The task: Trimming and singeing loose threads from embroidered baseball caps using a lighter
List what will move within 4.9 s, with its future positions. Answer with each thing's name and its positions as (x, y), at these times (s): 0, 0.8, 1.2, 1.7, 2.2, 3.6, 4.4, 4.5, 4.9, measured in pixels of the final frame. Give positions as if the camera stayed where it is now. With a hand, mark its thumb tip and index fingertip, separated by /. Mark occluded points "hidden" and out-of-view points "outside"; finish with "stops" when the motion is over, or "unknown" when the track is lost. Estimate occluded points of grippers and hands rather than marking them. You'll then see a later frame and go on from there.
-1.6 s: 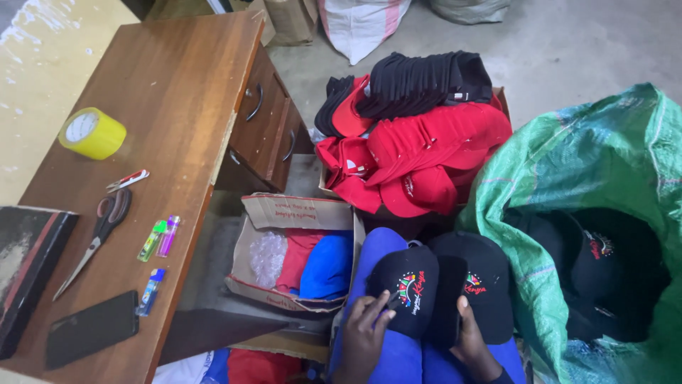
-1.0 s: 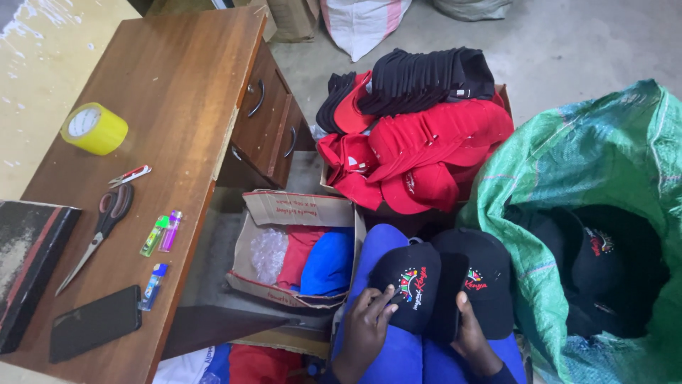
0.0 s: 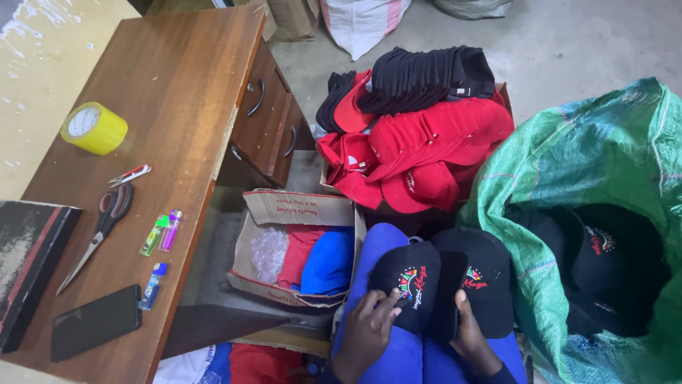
purple thread snips: (394, 298) (395, 296) (395, 297) (392, 291) (392, 292) (393, 295) (377, 282) (378, 280) (383, 284)
left hand: (395, 311)/(398, 292) (391, 307)/(396, 290) (387, 306)/(396, 292) (387, 305)/(388, 288) (388, 307)/(391, 289) (387, 305)/(393, 289) (380, 294)/(392, 281) (379, 292)/(391, 280) (384, 293)/(393, 282)

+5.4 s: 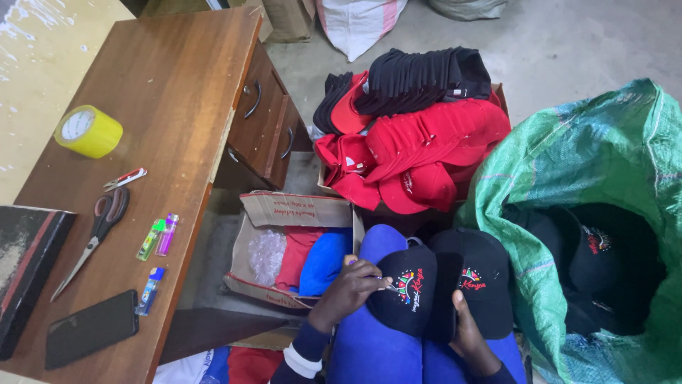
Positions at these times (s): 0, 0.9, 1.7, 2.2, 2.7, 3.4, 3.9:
purple thread snips: (382, 284) (388, 301) (390, 305) (391, 305) (392, 302) (405, 304) (404, 305)
left hand: (380, 290)/(390, 286) (394, 310)/(386, 292) (399, 309)/(391, 291) (397, 309)/(393, 293) (395, 306)/(394, 293) (403, 317)/(406, 297) (404, 317)/(408, 299)

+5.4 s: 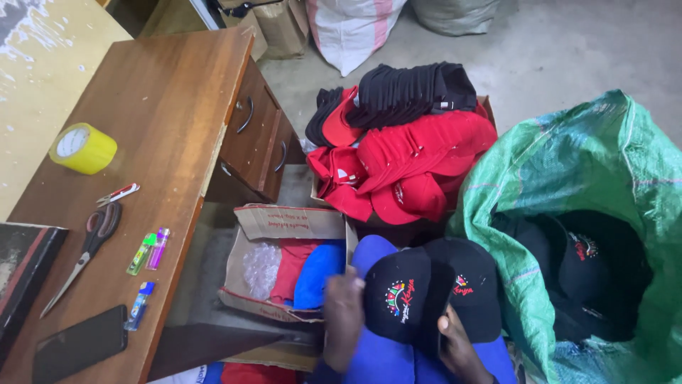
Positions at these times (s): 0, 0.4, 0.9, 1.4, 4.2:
black embroidered baseball cap: (406, 297) (406, 288) (411, 302) (405, 297) (417, 287)
blue lighter: (139, 306) (139, 306) (139, 306) (139, 306) (136, 272)
left hand: (356, 282)/(357, 275) (415, 340)/(423, 324) (339, 274)/(349, 276) (359, 291)/(350, 273) (186, 284)/(175, 274)
right hand: (441, 321)/(426, 295) (440, 328)/(425, 310) (446, 333)/(429, 307) (432, 334)/(418, 303) (440, 334)/(431, 298)

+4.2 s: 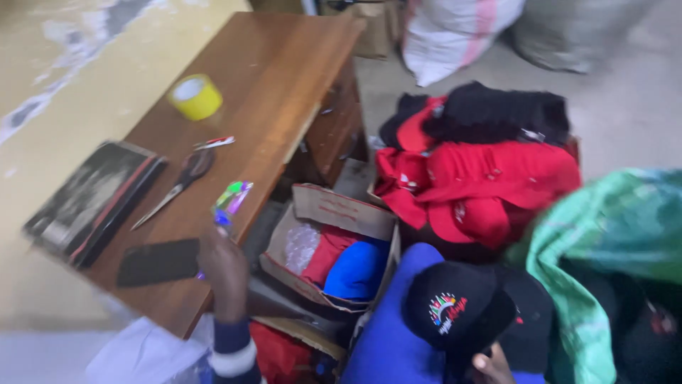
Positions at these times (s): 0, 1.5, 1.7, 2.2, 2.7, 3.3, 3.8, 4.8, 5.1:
black embroidered baseball cap: (456, 307) (452, 299) (452, 299) (454, 300) (454, 300) (454, 300) (453, 298) (442, 285) (440, 285)
blue lighter: (223, 221) (411, 306) (410, 307) (404, 309) (408, 309) (411, 309) (415, 310) (442, 330) (443, 329)
left hand: (243, 246)/(237, 234) (403, 296)/(412, 322) (401, 296)/(412, 321) (397, 292)/(405, 319) (399, 290)/(409, 322) (403, 292)/(410, 326) (396, 289)/(419, 324) (436, 319)/(444, 330) (439, 318)/(449, 329)
right hand: (474, 361)/(468, 323) (433, 375)/(445, 322) (434, 376)/(449, 320) (433, 374)/(446, 323) (433, 375)/(445, 325) (434, 376)/(446, 328) (436, 364)/(450, 319) (452, 336)/(448, 331) (450, 335)/(447, 338)

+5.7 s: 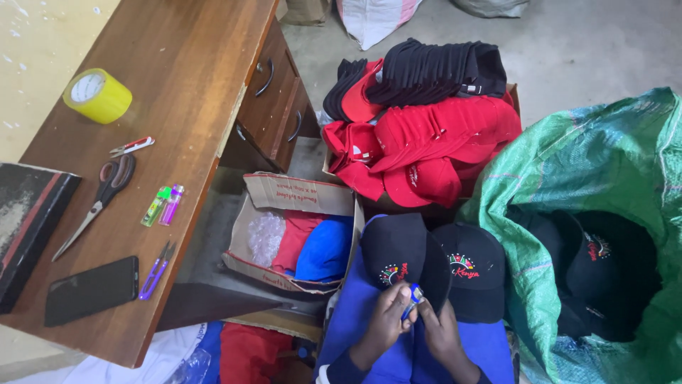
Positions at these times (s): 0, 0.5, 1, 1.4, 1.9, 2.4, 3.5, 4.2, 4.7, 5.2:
black embroidered baseball cap: (404, 257) (406, 260) (426, 264) (428, 266) (428, 267) (430, 266) (425, 270) (431, 270) (429, 269) (427, 266)
blue lighter: (410, 302) (407, 301) (380, 281) (384, 278) (382, 277) (389, 282) (392, 282) (382, 275) (382, 278) (389, 283)
left hand: (407, 290)/(415, 300) (393, 283)/(417, 298) (375, 271)/(387, 284) (376, 269)/(387, 281) (376, 267)/(388, 284) (383, 270)/(394, 290) (384, 272)/(396, 292) (374, 265)/(386, 286) (376, 266)/(386, 288) (383, 272)/(391, 296)
right hand: (425, 304)/(421, 304) (425, 309)/(418, 296) (414, 334)/(427, 289) (405, 339)/(421, 294) (403, 343)/(427, 294) (405, 338)/(426, 291) (391, 346)/(417, 297) (395, 350)/(424, 297) (412, 342)/(432, 290) (432, 330)/(430, 284)

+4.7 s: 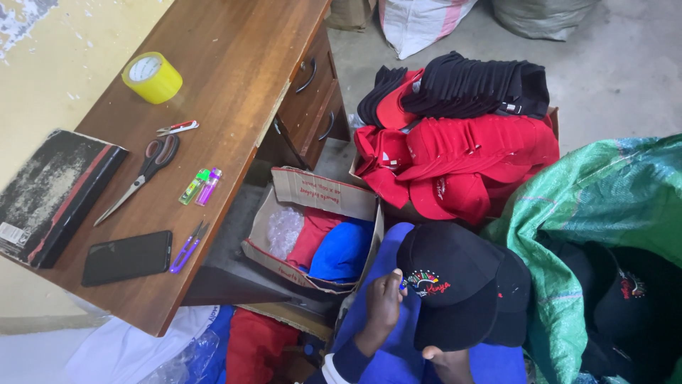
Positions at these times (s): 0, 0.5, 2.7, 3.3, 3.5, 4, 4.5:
black embroidered baseball cap: (449, 283) (447, 280) (443, 300) (447, 293) stops
purple thread snips: (188, 247) (188, 247) (202, 252) (403, 303) (417, 309) (419, 310) (415, 303)
blue lighter: (403, 285) (409, 291) (192, 228) stops
left hand: (397, 272)/(404, 296) (404, 280)/(408, 304) (212, 269)/(189, 254) (403, 306)/(413, 284) (418, 316)/(423, 290) (423, 314)/(426, 290) (414, 311)/(425, 289)
right hand: (425, 354)/(448, 305) (446, 345)/(447, 298) (475, 343)/(461, 311) (475, 330)/(460, 299) (477, 331)/(459, 299) (484, 334)/(464, 302) (491, 329)/(469, 301)

